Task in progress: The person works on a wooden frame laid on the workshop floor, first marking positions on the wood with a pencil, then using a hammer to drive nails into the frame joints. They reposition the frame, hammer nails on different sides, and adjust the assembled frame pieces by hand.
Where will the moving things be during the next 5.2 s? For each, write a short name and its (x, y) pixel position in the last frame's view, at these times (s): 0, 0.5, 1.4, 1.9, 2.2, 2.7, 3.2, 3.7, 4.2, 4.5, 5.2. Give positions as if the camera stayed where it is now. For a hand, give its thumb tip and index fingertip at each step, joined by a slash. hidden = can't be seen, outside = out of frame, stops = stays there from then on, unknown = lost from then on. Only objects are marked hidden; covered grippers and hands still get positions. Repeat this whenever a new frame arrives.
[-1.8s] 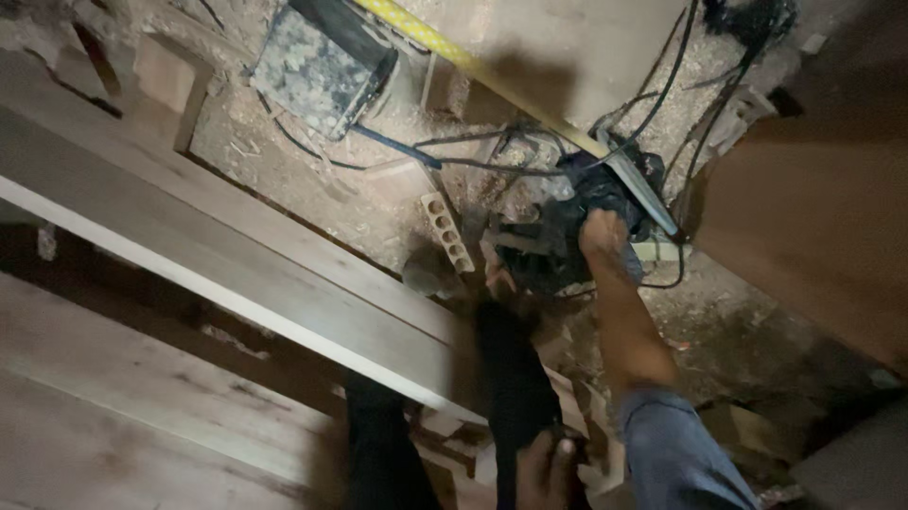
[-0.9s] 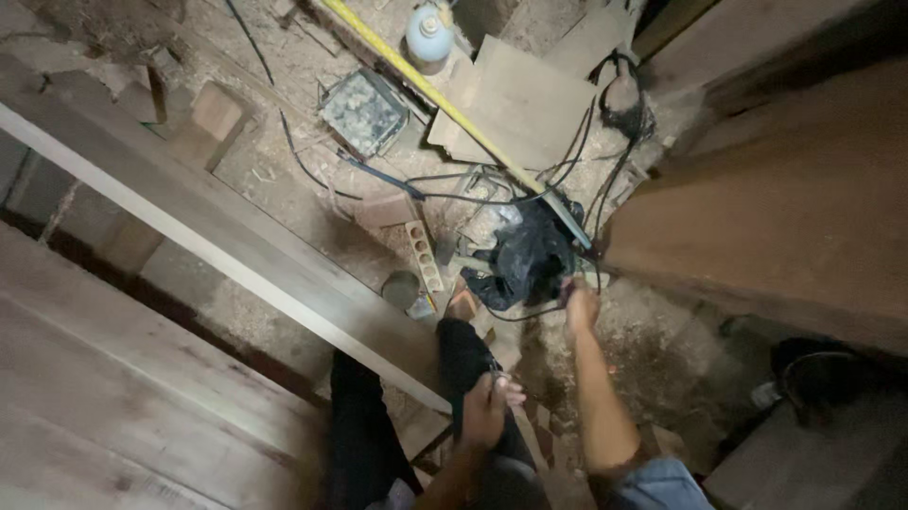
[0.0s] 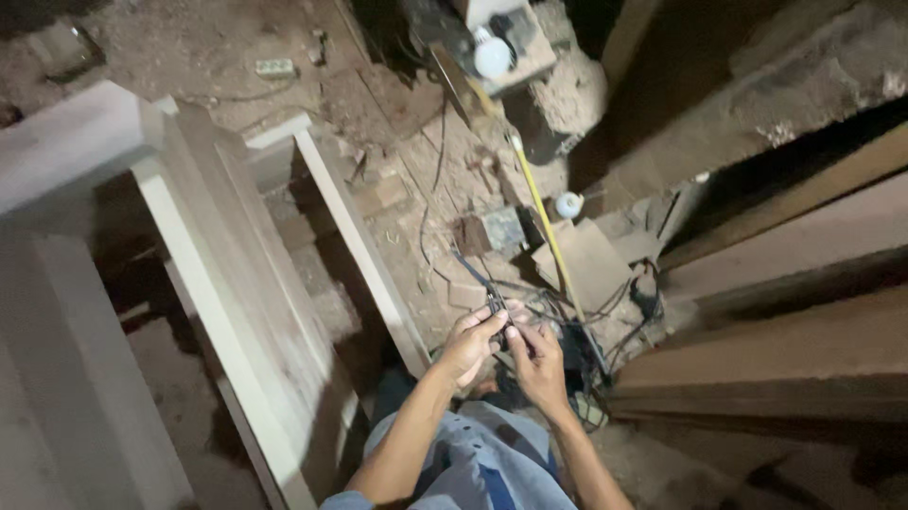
hatchet with dark steel head: hidden (440, 32) (440, 32) (440, 32) (440, 32) (441, 35) (445, 111) (436, 117) (436, 116) (441, 123) (291, 89)
bunch of metal nails: (501, 319) (359, 223) (325, 180) (366, 67) (390, 61) (392, 35) hidden hidden hidden (400, 23) (173, 94)
left hand: (502, 315)/(516, 309) (357, 222)/(372, 210) (347, 212)/(347, 214) (371, 53)/(392, 68) (402, 46)/(407, 54) (409, 17)/(413, 28) outside/(422, 6) (443, 3)/(426, 3) outside/(428, 2) outside/(401, 5) (141, 67)/(167, 69)
right hand: (511, 333)/(511, 323) (418, 267)/(424, 262) (322, 165)/(308, 136) (384, 101)/(394, 104) (426, 47)/(448, 24) (423, 26)/(441, 12) (419, 104)/(441, 93) (399, 106)/(440, 102) (404, 107)/(435, 104) (415, 119)/(435, 113) (257, 98)/(271, 96)

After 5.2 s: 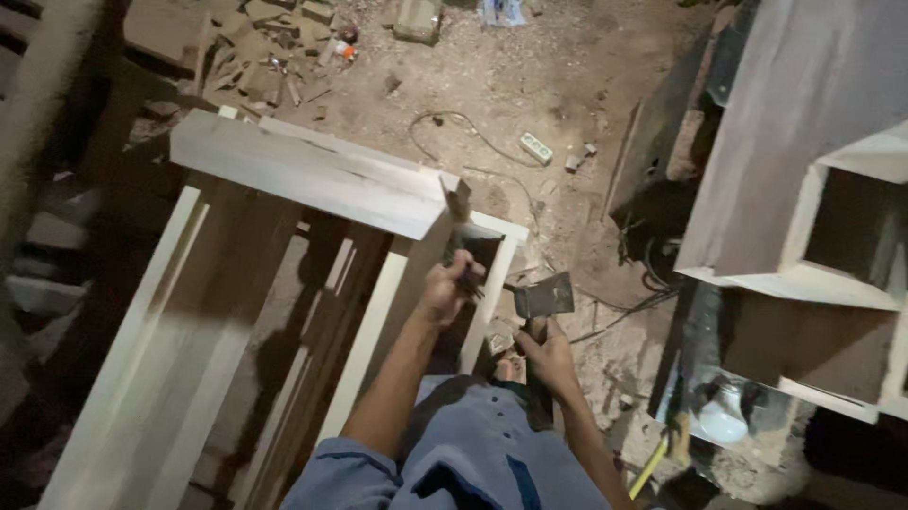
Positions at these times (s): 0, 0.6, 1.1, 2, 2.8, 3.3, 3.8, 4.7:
hatchet with dark steel head: (541, 312) (472, 339) (482, 351) (480, 355) (493, 258) (449, 186) (487, 172) (470, 156)
bunch of metal nails: (465, 276) (387, 183) (394, 187) (390, 180) (412, 187) (415, 196) stops
left hand: (464, 245)/(478, 256) (400, 175)/(405, 179) (406, 178)/(415, 179) (405, 176)/(406, 177) (419, 187)/(420, 175) (424, 195)/(425, 179) (424, 190)/(425, 169) (430, 198)/(429, 174)
right hand: (513, 328)/(523, 325) (446, 360)/(458, 349) (450, 362)/(467, 357) (450, 366)/(463, 361) (454, 263)/(469, 259) (441, 200)/(450, 192) (444, 143)/(446, 157) (449, 174)/(459, 182)

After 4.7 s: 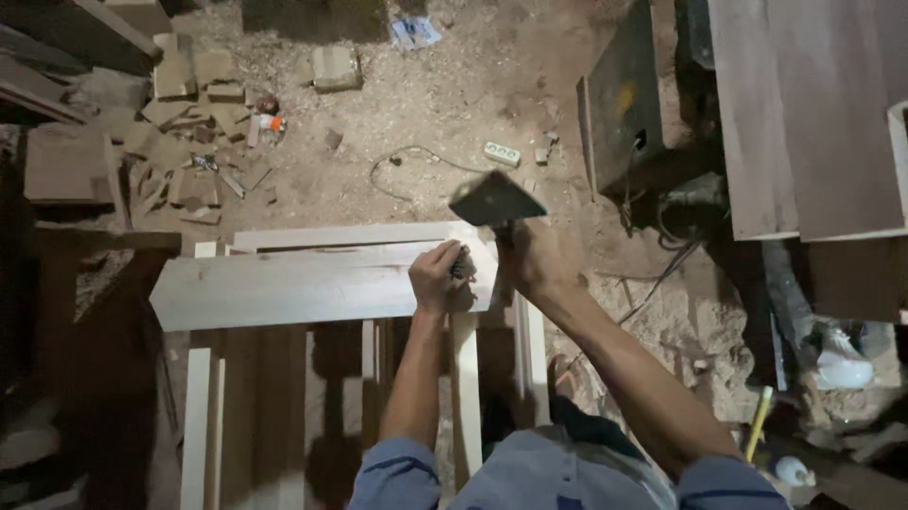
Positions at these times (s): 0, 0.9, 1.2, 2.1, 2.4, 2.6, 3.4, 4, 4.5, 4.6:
hatchet with dark steel head: (501, 207) (590, 405) (584, 409) (585, 401) (575, 347) (558, 321) (518, 294) (514, 300) (494, 301) (479, 299)
bunch of metal nails: (460, 262) (415, 282) (423, 281) (451, 296) (451, 300) (450, 301) (454, 303) (399, 286) stops
left hand: (472, 264)/(463, 241) (418, 266)/(427, 268) (428, 265)/(434, 264) (445, 294)/(452, 284) (446, 295)/(454, 285) (452, 292)/(461, 286) (457, 296)/(463, 284) (390, 275)/(388, 247) (394, 269)/(394, 242) (393, 274)/(395, 245)
right hand: (503, 239)/(515, 243) (592, 446)/(604, 415) (580, 447)/(587, 419) (582, 434)/(585, 411) (575, 391)/(588, 379) (541, 336)/(538, 329) (501, 307)/(496, 292) (494, 308)/(496, 303) (504, 295)/(489, 288) (498, 323)/(492, 297)

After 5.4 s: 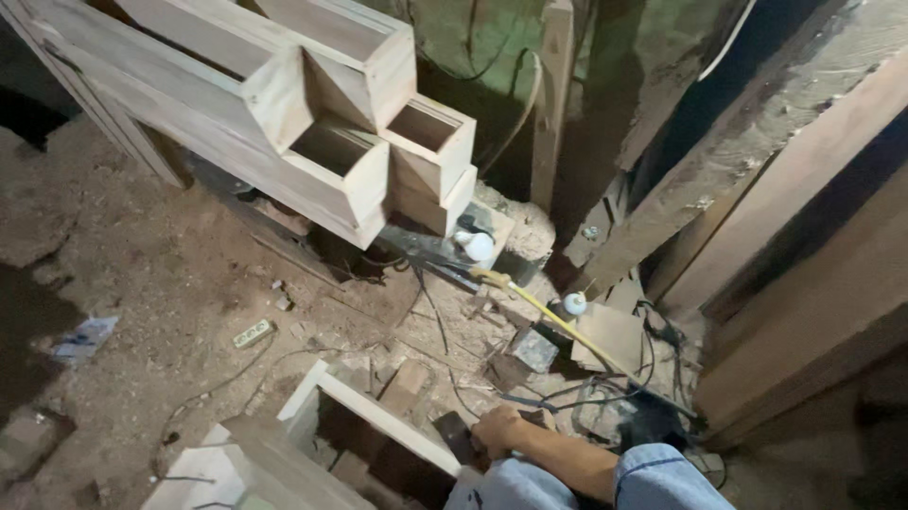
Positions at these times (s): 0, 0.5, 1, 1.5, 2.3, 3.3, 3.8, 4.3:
hatchet with dark steel head: (463, 439) (506, 419) (506, 467) (510, 452) outside outside outside outside
right hand: (498, 456)/(488, 446) (529, 447)/(513, 438) (536, 500)/(521, 487) (521, 491)/(530, 490) outside outside outside outside

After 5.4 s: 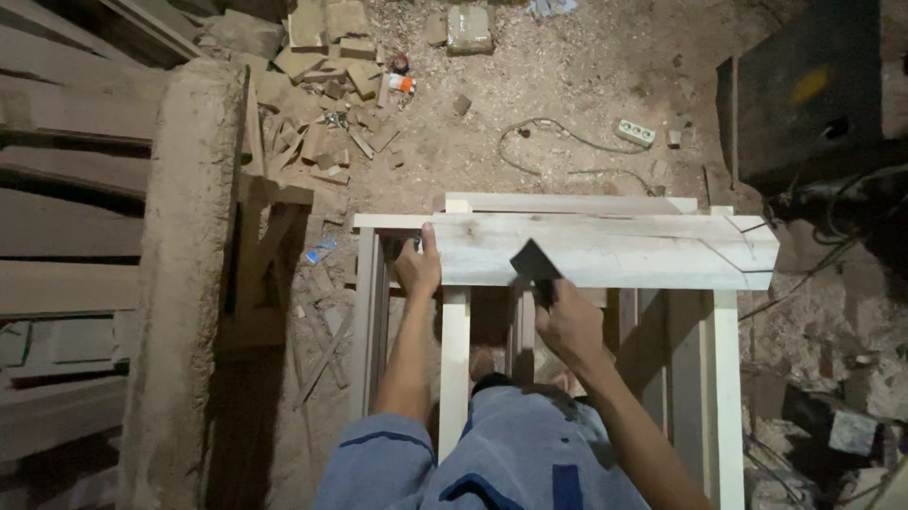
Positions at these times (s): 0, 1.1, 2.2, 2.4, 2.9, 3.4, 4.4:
hatchet with dark steel head: (539, 272) (526, 274) (532, 228) (513, 192) (495, 162) (478, 203) (534, 264)
bunch of metal nails: (418, 245) (435, 232) (445, 231) (448, 234) (451, 233) (452, 237) (418, 305)
left hand: (430, 216)/(419, 231) (441, 213)/(443, 213) (449, 222)/(451, 206) (449, 225)/(452, 209) (461, 224)/(458, 208) (462, 220)/(459, 213) (379, 268)/(383, 267)
right hand: (536, 295)/(550, 285) (521, 302)/(543, 277) (514, 266)/(535, 258) (493, 222)/(505, 215) (502, 207)/(515, 188) (495, 239)/(498, 214) (543, 293)/(551, 269)

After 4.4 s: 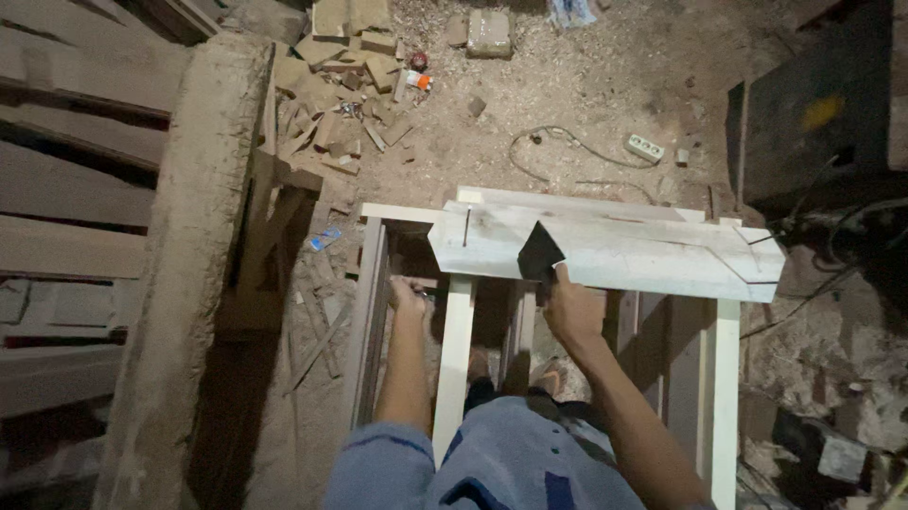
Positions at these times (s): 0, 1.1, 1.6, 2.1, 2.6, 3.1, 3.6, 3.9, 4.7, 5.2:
hatchet with dark steel head: (542, 261) (547, 261) (549, 260) (545, 238) (488, 237) (478, 247) (486, 252) (566, 342) outside outside
bunch of metal nails: (423, 293) (424, 243) (455, 255) (455, 260) (456, 263) (455, 267) (455, 268) (437, 275) outside outside
left hand: (388, 253)/(391, 253) (443, 227)/(443, 225) (455, 252)/(461, 240) (457, 257)/(464, 243) (458, 258)/(471, 243) (469, 247)/(477, 241) (466, 248)/(473, 244) (459, 269)/(453, 263) outside outside
right hand: (549, 290)/(559, 266) (539, 297)/(556, 272) (539, 296)/(556, 273) (530, 278)/(546, 265) (507, 270)/(511, 244) (497, 275)/(499, 259) (500, 285)/(505, 254) (556, 379)/(569, 366) outside outside

